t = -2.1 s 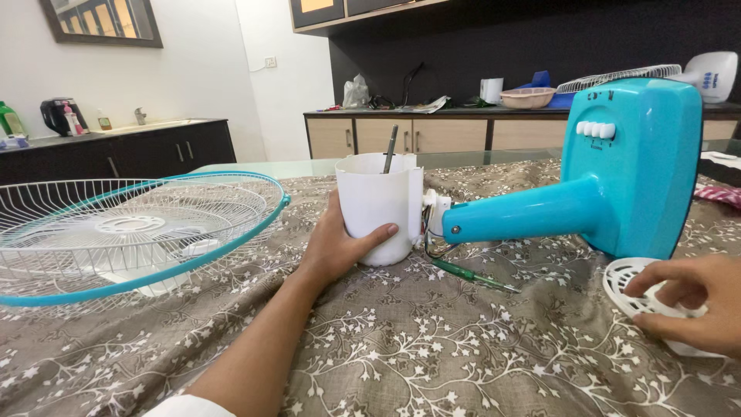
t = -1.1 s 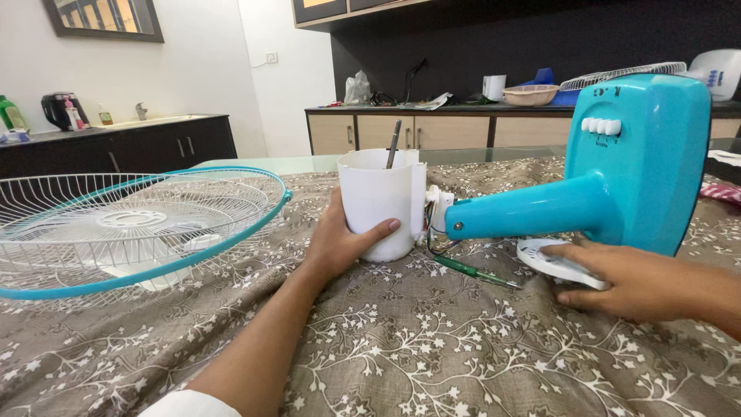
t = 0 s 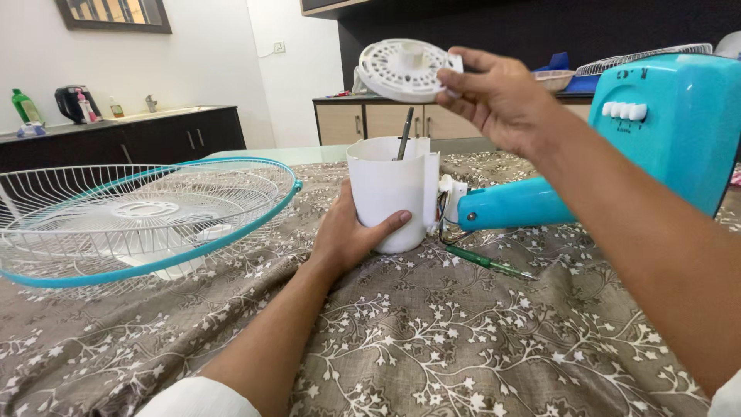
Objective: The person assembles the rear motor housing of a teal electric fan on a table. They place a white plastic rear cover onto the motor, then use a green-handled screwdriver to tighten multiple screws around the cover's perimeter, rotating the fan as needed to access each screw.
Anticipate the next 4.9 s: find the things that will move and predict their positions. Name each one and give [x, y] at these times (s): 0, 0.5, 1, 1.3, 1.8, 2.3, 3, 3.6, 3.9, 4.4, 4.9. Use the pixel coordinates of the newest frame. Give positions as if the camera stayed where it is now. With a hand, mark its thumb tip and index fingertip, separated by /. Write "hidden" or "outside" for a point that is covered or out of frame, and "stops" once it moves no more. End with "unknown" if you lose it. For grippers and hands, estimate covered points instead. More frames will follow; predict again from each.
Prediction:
white round vented motor cover: [409, 70] [407, 136] [402, 142] [401, 143] [401, 137] [401, 143] [397, 148] [391, 152] stops
teal fan body with white motor housing: [549, 200] [553, 199] [554, 199] [552, 198] [553, 196] [561, 192] [561, 190] [557, 196] [562, 192] [561, 193] [554, 199]
left hand: [407, 218]/[363, 183] [406, 219]/[361, 183] [409, 217]/[365, 182] [412, 208]/[350, 154] [415, 214]/[357, 144] [407, 184]/[366, 156] [361, 141]/[359, 162] [375, 140]/[371, 163] [373, 145]/[367, 159] stops
right hand: [445, 69]/[445, 50] [438, 133]/[439, 126] [440, 127]/[428, 141] [422, 147]/[431, 125] [422, 153]/[422, 127] [423, 167]/[420, 134] [418, 168]/[416, 140] [429, 146]/[413, 158] [424, 159]/[417, 156] [430, 158]/[416, 154] [421, 180]/[443, 129]

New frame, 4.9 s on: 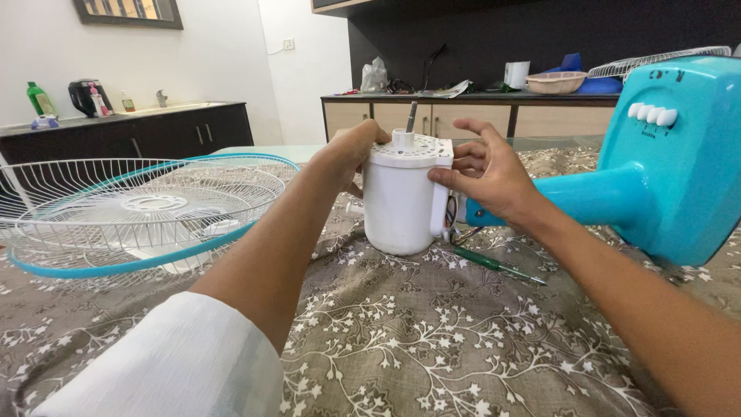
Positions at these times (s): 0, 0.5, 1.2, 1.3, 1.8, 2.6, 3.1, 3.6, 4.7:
white round vented motor cover: [408, 151] [406, 146] [403, 151] [403, 151] [405, 158] [406, 151] [398, 154] [390, 149] [418, 151]
left hand: [385, 138]/[380, 149] [384, 138]/[382, 149] [384, 134]/[382, 150] [385, 136]/[384, 152] [387, 136]/[384, 147] [376, 136]/[397, 124] [346, 123]/[366, 151] [333, 136]/[361, 154] [431, 179]/[411, 154]
right hand: [434, 176]/[457, 124] [445, 152]/[454, 133] [439, 134]/[429, 161] [439, 139]/[432, 160] [427, 143]/[440, 162] [455, 131]/[439, 157] [389, 210]/[399, 151] [375, 202]/[371, 149] [424, 212]/[437, 143]

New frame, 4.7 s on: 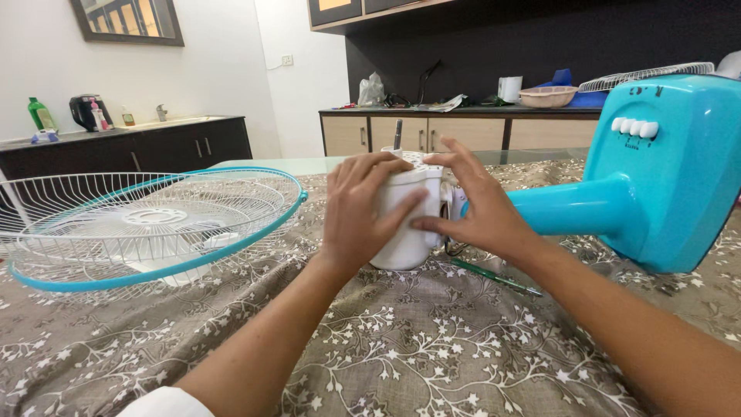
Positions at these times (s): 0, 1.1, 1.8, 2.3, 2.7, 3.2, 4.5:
green-handled screwdriver: [496, 276] [496, 276] [470, 276] [470, 130] [460, 141] [460, 141] [473, 108]
left hand: [423, 196]/[403, 172] [425, 186]/[402, 175] [423, 178]/[400, 176] [424, 181]/[399, 180] [423, 181]/[399, 179] [422, 182]/[399, 179] [430, 188]/[402, 177]
right hand: [417, 228]/[428, 161] [418, 208]/[427, 163] [467, 290]/[491, 284] [469, 130]/[463, 127] [456, 144]/[452, 141] [453, 146]/[454, 142] [465, 104]/[464, 105]

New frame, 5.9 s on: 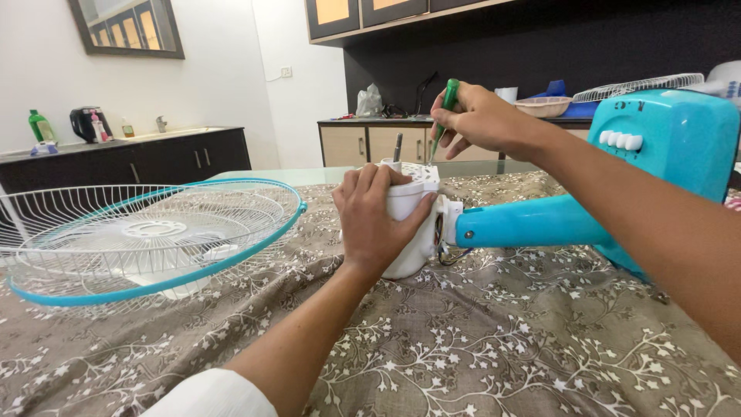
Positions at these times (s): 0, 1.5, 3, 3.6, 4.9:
white round vented motor cover: [410, 178] [410, 177] [398, 174] [399, 173] [430, 206]
teal fan body with white motor housing: [548, 221] [543, 223] [567, 219] [554, 219] [558, 200]
green-handled screwdriver: [442, 120] [452, 142] [500, 204] [548, 203] [577, 232]
left hand: [432, 196]/[403, 185] [434, 201]/[404, 187] [422, 238]/[359, 182] [424, 237]/[362, 181] [420, 255]/[385, 177]
right hand: [438, 109]/[441, 114] [434, 165]/[442, 167] [479, 198]/[494, 197] [524, 196]/[552, 228] [558, 183]/[537, 206]

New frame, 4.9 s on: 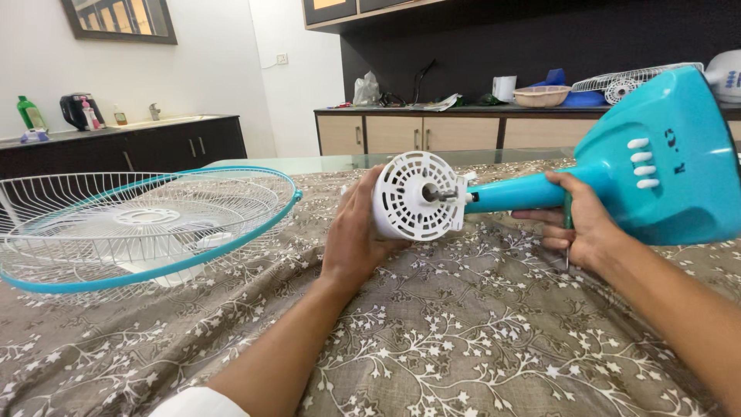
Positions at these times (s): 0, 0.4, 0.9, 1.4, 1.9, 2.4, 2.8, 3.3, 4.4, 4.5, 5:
white round vented motor cover: [421, 196] [423, 218] [423, 225] [421, 227] [412, 225] stops
teal fan body with white motor housing: [550, 190] [543, 186] stops
green-handled screwdriver: [568, 222] [566, 222] [577, 235] [584, 230] [571, 222] [516, 226] [495, 264] stops
left hand: [412, 246]/[376, 166] [390, 249]/[381, 180] [377, 236]/[378, 185] [408, 216]/[367, 188] [398, 224]/[383, 181] [393, 218]/[379, 179] [395, 221]/[381, 182] [394, 223]/[380, 183] [395, 222]/[381, 181] [392, 225]/[377, 189] [394, 223]/[379, 183]
right hand: [551, 173]/[529, 196] [548, 177]/[526, 198] [570, 168]/[546, 193] [574, 164]/[559, 193] [555, 172]/[532, 197] [508, 233]/[512, 231] [490, 251]/[502, 245] [663, 285]/[632, 266] [640, 275]/[637, 266] [600, 251]/[593, 240] [541, 234]/[529, 228]

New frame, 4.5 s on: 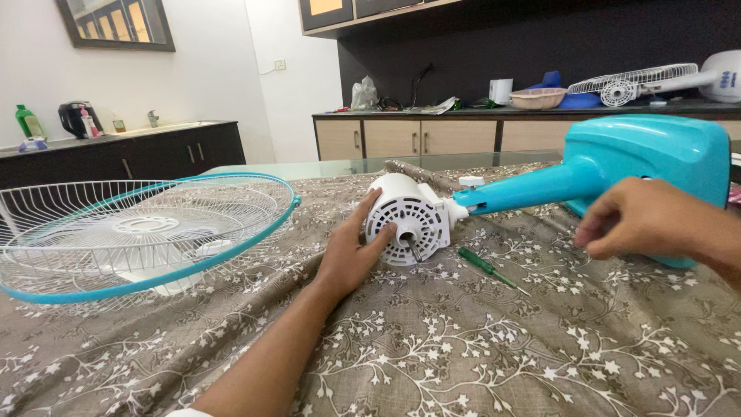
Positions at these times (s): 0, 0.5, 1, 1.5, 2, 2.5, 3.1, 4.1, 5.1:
left hand: [392, 230]/[377, 194] [395, 227]/[379, 188] [392, 232]/[377, 196] [400, 229]/[387, 187] [399, 230]/[386, 193] [409, 254]/[395, 241] [425, 239]/[424, 269] [425, 246]/[430, 250] [418, 239]/[420, 243]
right hand: [600, 255]/[592, 243] [540, 237]/[529, 231] [548, 256]/[550, 228] [581, 243]/[564, 221] [548, 256]/[548, 247] [525, 263]/[518, 253] [531, 260]/[529, 253] [435, 206]/[431, 197] [436, 219]/[431, 209]

